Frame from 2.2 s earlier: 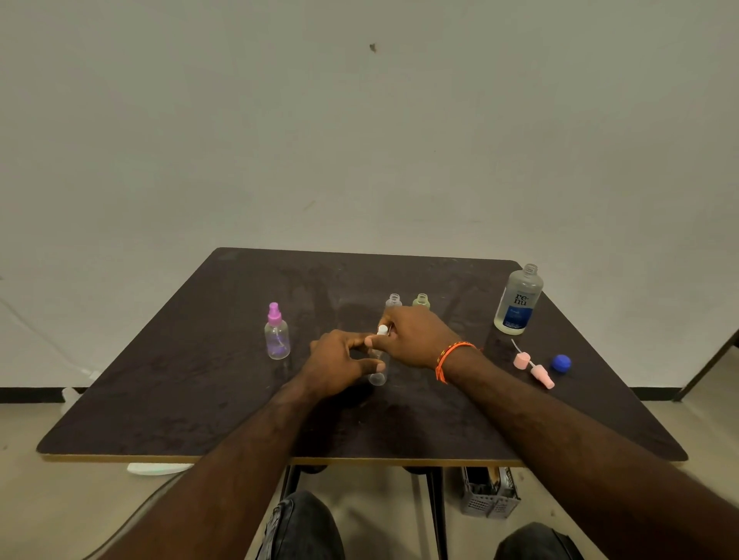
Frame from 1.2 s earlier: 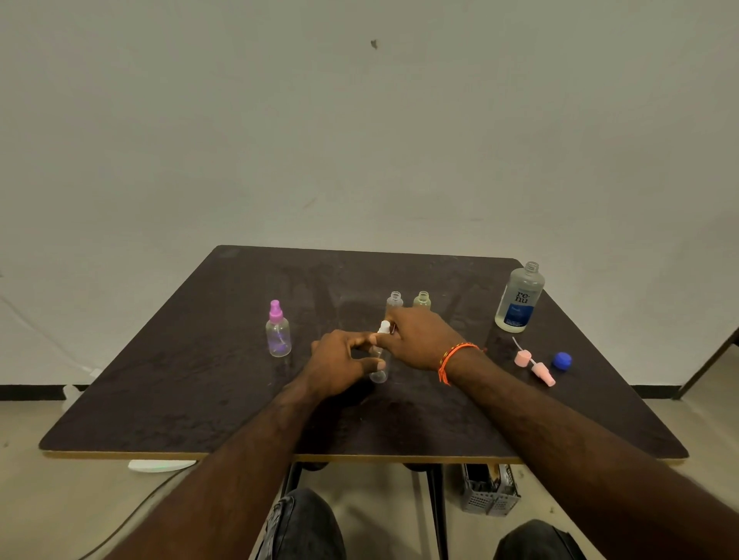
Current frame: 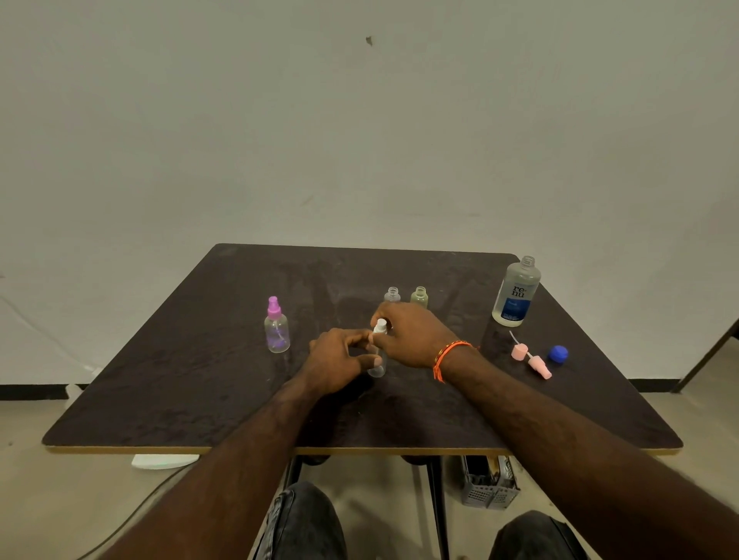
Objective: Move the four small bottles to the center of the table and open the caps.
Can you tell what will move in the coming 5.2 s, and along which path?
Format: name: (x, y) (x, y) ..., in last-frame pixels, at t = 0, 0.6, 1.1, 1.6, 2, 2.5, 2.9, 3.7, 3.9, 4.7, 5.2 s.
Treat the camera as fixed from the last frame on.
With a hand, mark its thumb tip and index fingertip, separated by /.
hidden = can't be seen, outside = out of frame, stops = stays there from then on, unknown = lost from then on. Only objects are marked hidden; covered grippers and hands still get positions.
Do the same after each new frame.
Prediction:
small clear bottle: (375, 358) (383, 353) (429, 350) (429, 352) (427, 351) (405, 348) (365, 323) (360, 310) stops
white spray cap: (380, 328) (425, 305) (550, 336) (549, 359) (551, 361) stops
small bottle with purple label: (276, 333) (276, 333) (276, 333) (276, 333) (276, 333) (276, 333) (276, 333) (276, 333) (275, 326) (330, 349) (392, 355)
purple spray cap: (274, 305) (274, 305) (274, 305) (274, 305) (274, 305) (274, 305) (274, 305) (274, 305) (273, 308) (330, 320) (396, 328)
left hand: (381, 358)/(383, 342) (388, 357)/(394, 337) (433, 354)/(429, 334) (428, 357)/(433, 341) (428, 357)/(427, 339) (409, 351)/(406, 334) (364, 325)/(364, 317) (347, 310)/(334, 282) (292, 313)/(276, 296) (337, 349)/(333, 331) (404, 360)/(405, 333)
right hand: (377, 333)/(375, 326) (416, 306)/(413, 303) (541, 335)/(542, 331) (552, 358)/(555, 354) (550, 352)/(553, 347) (427, 360)/(420, 345) (382, 345)/(372, 325) (361, 342)/(356, 323) (332, 352)/(326, 330) (340, 345)/(333, 329) (412, 344)/(403, 332)

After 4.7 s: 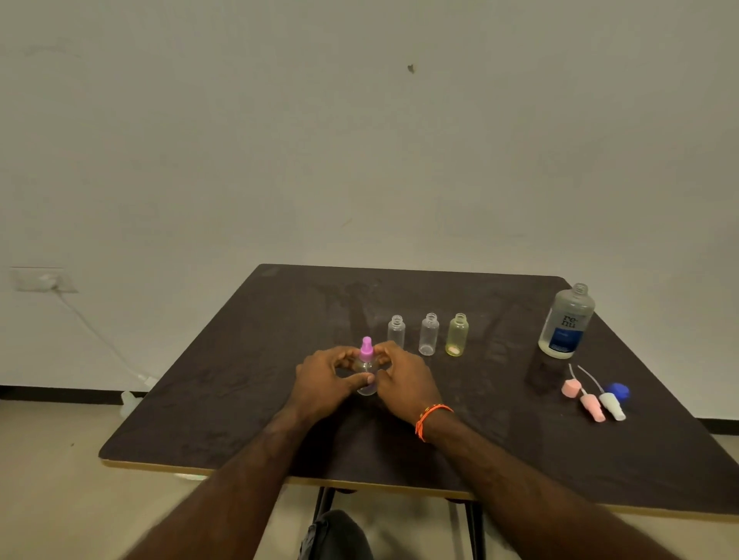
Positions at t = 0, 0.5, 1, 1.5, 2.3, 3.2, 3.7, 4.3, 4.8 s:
small bottle with purple label: (366, 375) (431, 385) (431, 388) (430, 388) (431, 388) (432, 387) (436, 386) (503, 385) (509, 387)
purple spray cap: (367, 346) (435, 357) (436, 356) (436, 362) (437, 356) (439, 355) (453, 346) (593, 356) (613, 397)
left hand: (374, 377)/(370, 359) (444, 394)/(445, 364) (446, 393)/(440, 372) (441, 394)/(438, 379) (445, 392)/(440, 379) (444, 395)/(441, 384) (449, 393)/(447, 372) (510, 390)/(504, 364) (518, 391)/(502, 359)
right hand: (377, 374)/(370, 357) (452, 376)/(443, 363) (435, 365)/(437, 368) (433, 373)/(425, 359) (434, 366)/(431, 354) (438, 362)/(428, 352) (449, 355)/(450, 348) (588, 352)/(590, 358) (611, 388)/(626, 394)

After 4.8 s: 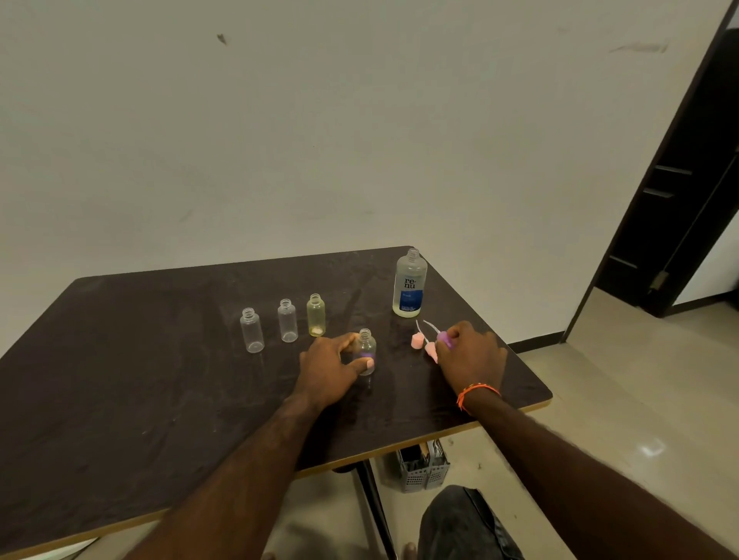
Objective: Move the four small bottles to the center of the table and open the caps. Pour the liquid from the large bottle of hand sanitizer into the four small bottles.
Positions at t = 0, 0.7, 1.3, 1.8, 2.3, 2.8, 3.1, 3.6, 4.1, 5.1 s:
small bottle with purple label: (365, 352) (365, 352) (348, 361) (253, 373) (261, 366) (265, 361) (265, 361) (265, 361) (265, 361) (263, 369)
large sanitizer bottle with blue label: (409, 285) (409, 285) (409, 285) (409, 285) (409, 285) (409, 285) (409, 285) (408, 284) (384, 304) (353, 345)
left hand: (369, 354)/(354, 329) (368, 355)/(357, 331) (352, 367)/(345, 356) (264, 378)/(257, 364) (275, 376)/(254, 345) (351, 289)/(333, 257) (409, 285)/(389, 255) (419, 280)/(408, 268) (396, 302)/(375, 284) (280, 359)/(256, 326)
right hand: (441, 332)/(452, 335) (437, 339)/(446, 341) (368, 360)/(364, 349) (266, 378)/(266, 360) (285, 371)/(280, 352) (403, 301)/(403, 288) (424, 290)/(433, 264) (410, 299)/(413, 269) (384, 320)/(386, 284) (351, 363)/(357, 318)

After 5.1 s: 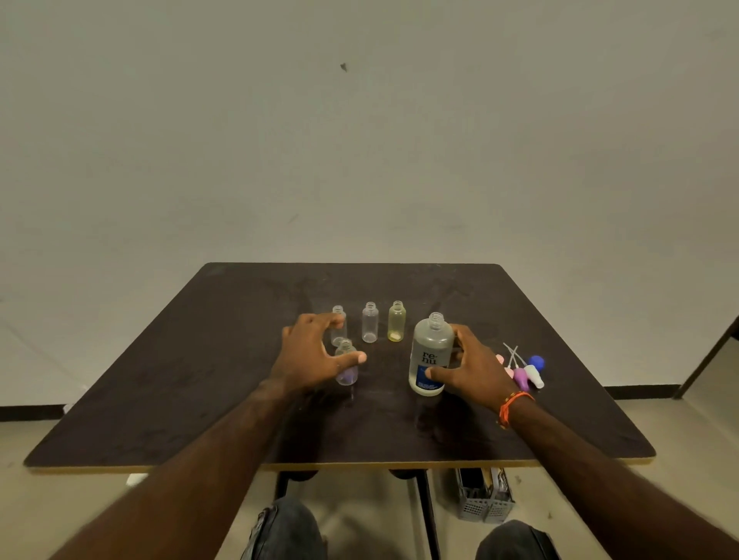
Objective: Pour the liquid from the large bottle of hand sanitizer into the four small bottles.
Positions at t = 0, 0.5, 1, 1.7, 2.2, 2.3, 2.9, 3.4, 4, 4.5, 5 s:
large sanitizer bottle with blue label: (431, 356) (414, 352) (388, 345) stops
left hand: (363, 356)/(344, 323) (351, 370)/(342, 347) (350, 371)/(343, 351) stops
right hand: (427, 373)/(437, 330) (397, 362)/(410, 318) (384, 365)/(381, 314) (393, 368)/(385, 315) (397, 366)/(383, 314) (397, 366)/(382, 315) (399, 363)/(380, 314) (398, 364)/(379, 313) (396, 365)/(378, 313) stops

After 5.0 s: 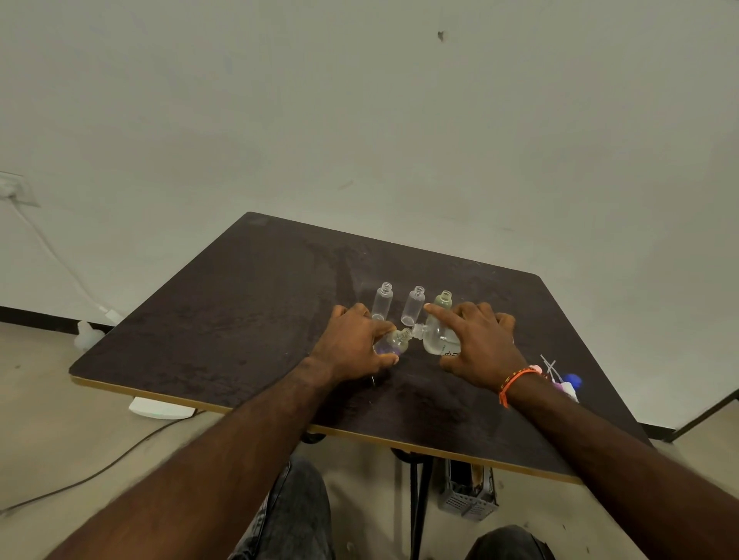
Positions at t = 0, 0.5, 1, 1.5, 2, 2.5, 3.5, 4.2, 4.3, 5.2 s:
small clear bottle: (382, 300) (382, 300) (382, 300) (382, 300) (387, 298) (390, 317) (404, 338) stops
small bottle with purple label: (393, 343) (388, 344) (360, 317) (344, 290) stops
large sanitizer bottle with blue label: (442, 336) (443, 339) (459, 344) (458, 343) (459, 344) (459, 342) (451, 341) stops
left hand: (400, 352)/(395, 328) (397, 352)/(388, 321) (366, 320)/(359, 301) (352, 297)/(331, 266) (400, 301)/(382, 284) (395, 318)/(390, 311) (410, 346)/(406, 318) stops
right hand: (438, 354)/(432, 299) (430, 352)/(438, 306) (447, 346)/(470, 314) (447, 347)/(469, 316) (446, 350)/(468, 317) (446, 349)/(465, 315) (449, 358)/(449, 308) (454, 355)/(448, 307) stops

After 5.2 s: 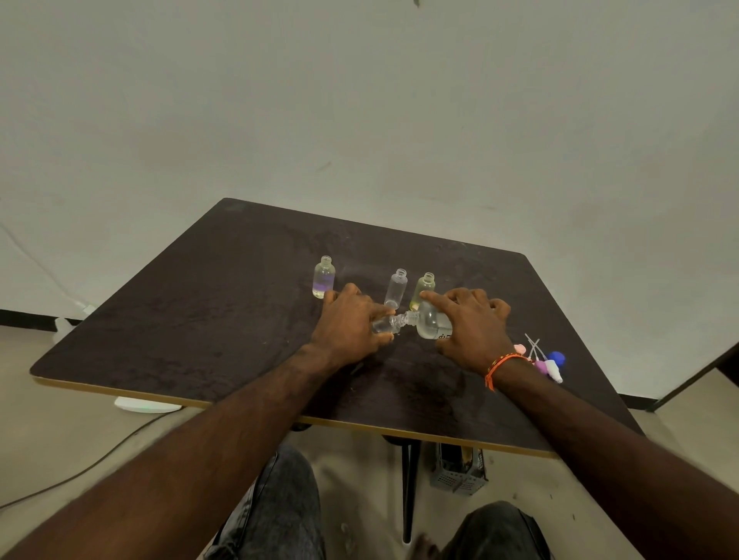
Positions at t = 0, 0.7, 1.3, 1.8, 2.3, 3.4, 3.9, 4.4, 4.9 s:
small clear bottle: (387, 326) (383, 320) (370, 291) (367, 279) hidden (366, 278) stops
large sanitizer bottle with blue label: (435, 321) (431, 316) (442, 325) (442, 323) (443, 324) (449, 323) stops
small clear bottle: (395, 289) (395, 289) (395, 289) (395, 289) (398, 287) (393, 319) (405, 324) stops
left hand: (394, 332)/(390, 304) (392, 324)/(381, 297) (374, 290)/(364, 282) (376, 284)/(357, 265) (410, 286)/(390, 277) (403, 326)/(395, 304) (412, 326)/(408, 302) stops
right hand: (433, 335)/(427, 288) (419, 333)/(432, 287) (428, 329)/(452, 290) (428, 330)/(455, 289) (429, 330)/(452, 291) (432, 329)/(453, 285) (449, 339)/(446, 290) stops

